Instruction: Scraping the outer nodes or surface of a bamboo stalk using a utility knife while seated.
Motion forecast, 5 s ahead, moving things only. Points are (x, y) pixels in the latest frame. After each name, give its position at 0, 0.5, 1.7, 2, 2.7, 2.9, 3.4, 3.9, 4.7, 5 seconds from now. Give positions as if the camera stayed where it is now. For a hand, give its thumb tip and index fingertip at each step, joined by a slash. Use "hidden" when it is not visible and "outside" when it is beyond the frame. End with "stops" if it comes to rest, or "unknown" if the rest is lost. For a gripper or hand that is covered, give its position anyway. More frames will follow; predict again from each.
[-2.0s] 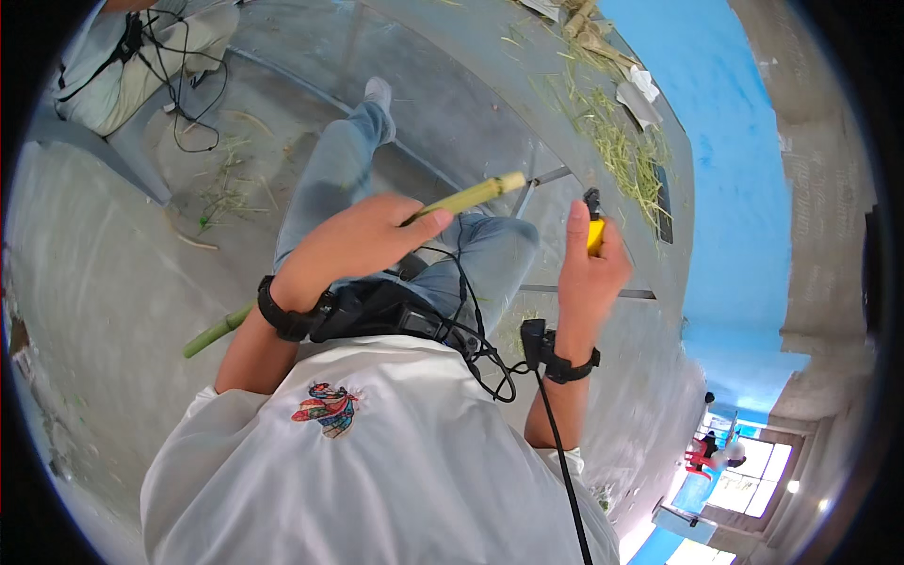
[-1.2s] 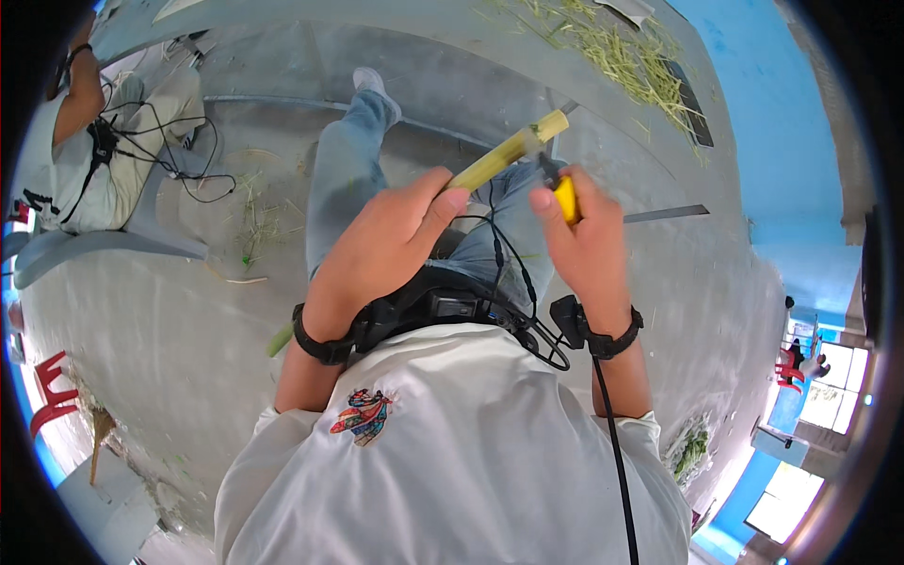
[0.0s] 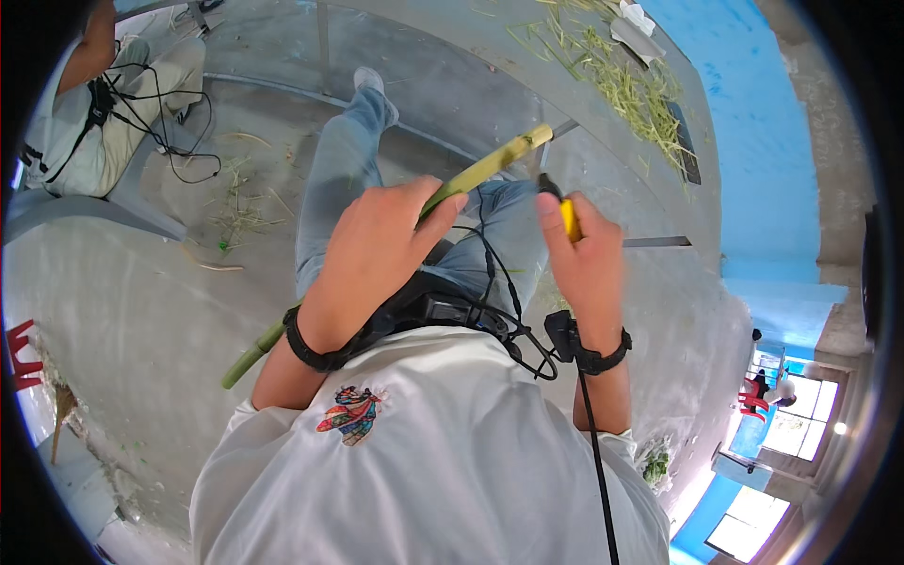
green bamboo stalk with a scraped end: (441, 196) (433, 194) (422, 213) (451, 212) (448, 197) (442, 209) (456, 198) (445, 208) (436, 195) (437, 205)
yellow and black utility knife: (566, 215) (542, 191) (656, 183) (587, 202) (517, 219) (574, 190) (527, 224) (611, 199) (605, 199) (509, 225)
left hand: (455, 205)/(430, 208) (440, 208)/(412, 213) (437, 225)/(406, 239) (452, 221)/(447, 215) (455, 207)/(442, 197) (445, 219)/(430, 213) (451, 210)/(439, 212) (439, 220)/(428, 218) (440, 215)/(424, 203) (451, 211)/(433, 203)
right hand: (536, 200)/(564, 229) (520, 181)/(556, 206) (624, 160)/(637, 200) (556, 188)/(554, 193) (482, 223)/(528, 233) (554, 179)/(588, 208) (490, 224)/(533, 240) (585, 179)/(605, 217) (576, 181)/(594, 216) (479, 221)/(520, 238)

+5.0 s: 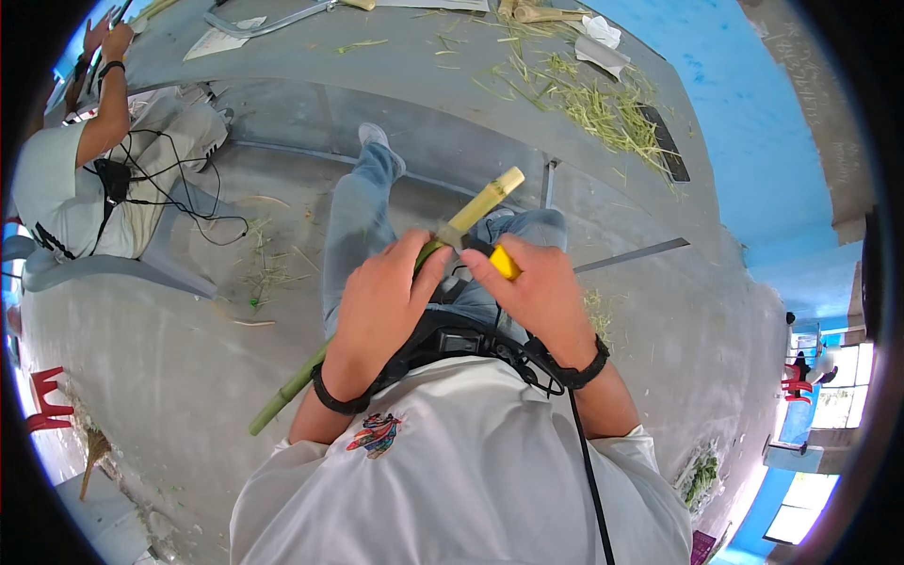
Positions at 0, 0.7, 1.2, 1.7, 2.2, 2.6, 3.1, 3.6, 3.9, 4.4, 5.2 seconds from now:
green bamboo stalk with a scraped end: (431, 250) (429, 245) (435, 262) (429, 257) (445, 269) (452, 256) (444, 244) (443, 249) (385, 258) (426, 262) (431, 261)
yellow and black utility knife: (499, 258) (528, 250) (571, 228) (572, 220) (569, 219) (542, 245) (499, 265) (534, 245) (624, 233) (523, 239) (504, 250)
left hand: (442, 254)/(428, 248) (439, 259)/(422, 251) (438, 273)/(419, 269) (435, 268)/(423, 267) (453, 273)/(447, 280) (449, 263)/(446, 286) (447, 255)/(437, 260) (450, 260)/(428, 268) (387, 274)/(370, 285) (429, 274)/(410, 274) (436, 276)/(419, 271)
right hand: (469, 258)/(512, 268) (493, 247)/(534, 261) (534, 230)/(565, 253) (546, 207)/(565, 230) (539, 208)/(535, 227) (516, 241)/(533, 255) (475, 264)/(504, 277) (502, 241)/(543, 256) (601, 223)/(621, 251) (484, 245)/(513, 218) (481, 250)/(502, 221)

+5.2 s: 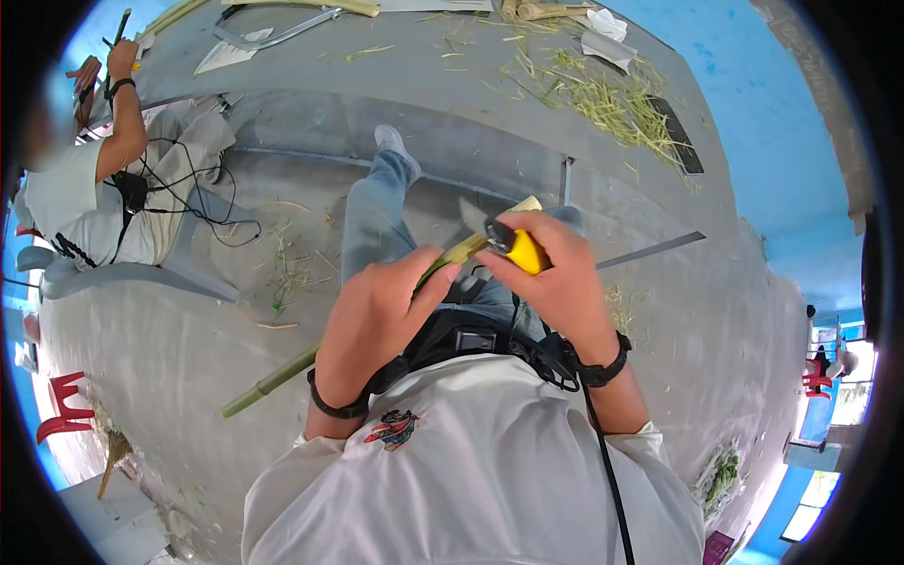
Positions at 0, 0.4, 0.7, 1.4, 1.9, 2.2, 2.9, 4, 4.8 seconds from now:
green bamboo stalk with a scraped end: (446, 260) (448, 258) (445, 256) (456, 268) (455, 268) (450, 275) (449, 114) hidden hidden
yellow and black utility knife: (518, 247) (525, 251) (566, 235) (562, 238) (569, 232) (608, 234) (678, 121) hidden hidden
left hand: (451, 275)/(436, 270) (451, 275)/(437, 267) (449, 272)/(433, 267) (460, 282)/(446, 277) (466, 283)/(455, 260) (459, 291)/(444, 271) (453, 136)/(437, 136) unknown
right hand: (496, 248)/(516, 219) (493, 259)/(506, 232) (527, 237)/(546, 218) (530, 241)/(543, 224) (539, 223)/(554, 215) (577, 216)/(568, 224) (662, 92)/(633, 101) unknown

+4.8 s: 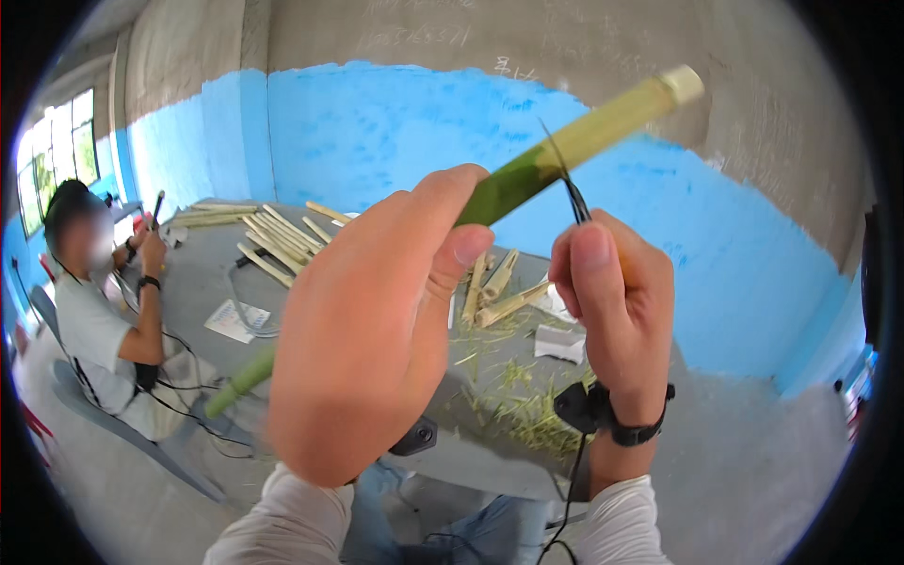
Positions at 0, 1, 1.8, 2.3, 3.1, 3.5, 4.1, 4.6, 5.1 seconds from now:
green bamboo stalk with a scraped end: (487, 202) (470, 382) (463, 371) (455, 372) (451, 376) (450, 370) (446, 387) stops
yellow and black utility knife: (581, 212) (508, 395) (503, 394) (489, 397) (487, 391) (512, 389) (488, 397) (499, 390) (487, 393)
left hand: (477, 233)/(460, 193) (456, 386)/(444, 408) (448, 371)/(445, 395) (479, 397)/(456, 380) (481, 402)/(451, 391) (479, 385)/(433, 394) (478, 405)/(451, 403) (475, 393)/(441, 398) (476, 395)/(447, 398)
right hand: (563, 231)/(574, 280) (511, 403)/(496, 439) (493, 398)/(507, 401) (469, 401)/(496, 409) (466, 396)/(499, 406) (491, 389)/(512, 403) (462, 403)/(494, 408) (484, 388)/(508, 399) (463, 398)/(495, 404)

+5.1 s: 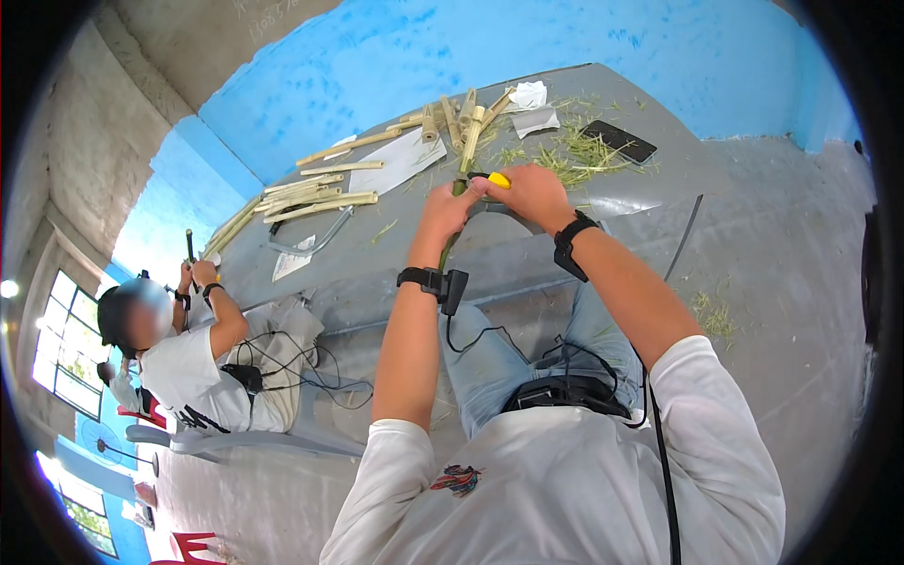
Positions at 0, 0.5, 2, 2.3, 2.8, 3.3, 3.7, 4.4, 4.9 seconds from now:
green bamboo stalk with a scraped end: (459, 186) (454, 185) (452, 205) (462, 180) (462, 194) (459, 191) (461, 196) (464, 194) (456, 197)
yellow and black utility knife: (496, 179) (511, 154) (514, 155) (501, 173) (495, 186) (516, 149) (495, 187) (498, 178) (492, 189)
left hand: (486, 181)/(471, 203) (478, 176)/(465, 199) (456, 211)/(458, 232) (464, 183)/(474, 197) (486, 189)/(476, 201) (486, 179)/(474, 202) (487, 189)/(473, 208) (491, 187)/(476, 207) (483, 192)/(470, 210)
right hand: (478, 188)/(510, 189) (497, 158)/(523, 168) (499, 154)/(522, 164) (486, 172)/(511, 178) (477, 196)/(507, 194) (493, 161)/(518, 170) (476, 197)/(509, 197) (481, 183)/(511, 187) (475, 202)/(507, 198)

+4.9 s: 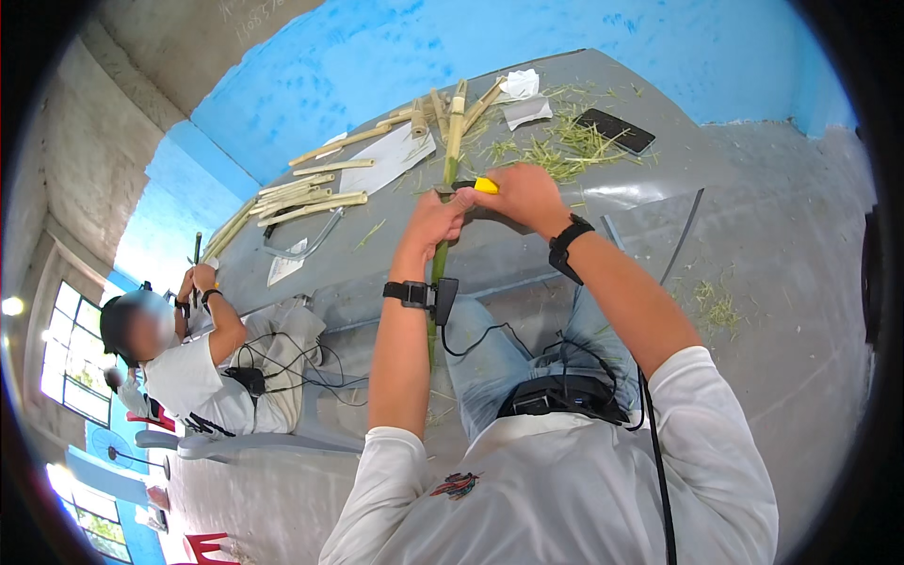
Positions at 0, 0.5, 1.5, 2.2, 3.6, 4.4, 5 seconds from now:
yellow and black utility knife: (483, 185) (487, 177) (498, 157) (487, 186) stops
left hand: (474, 189)/(461, 208) (478, 181)/(462, 202) (451, 176)/(452, 182) (474, 185)/(468, 188) (473, 179)/(464, 200) (483, 186)/(468, 208) (484, 182)/(468, 205)
right hand: (466, 199)/(500, 193) (469, 186)/(503, 184) (481, 164)/(507, 168) (469, 198)/(501, 193) (474, 191)/(502, 187) (477, 200)/(501, 191) (490, 190)/(502, 185)

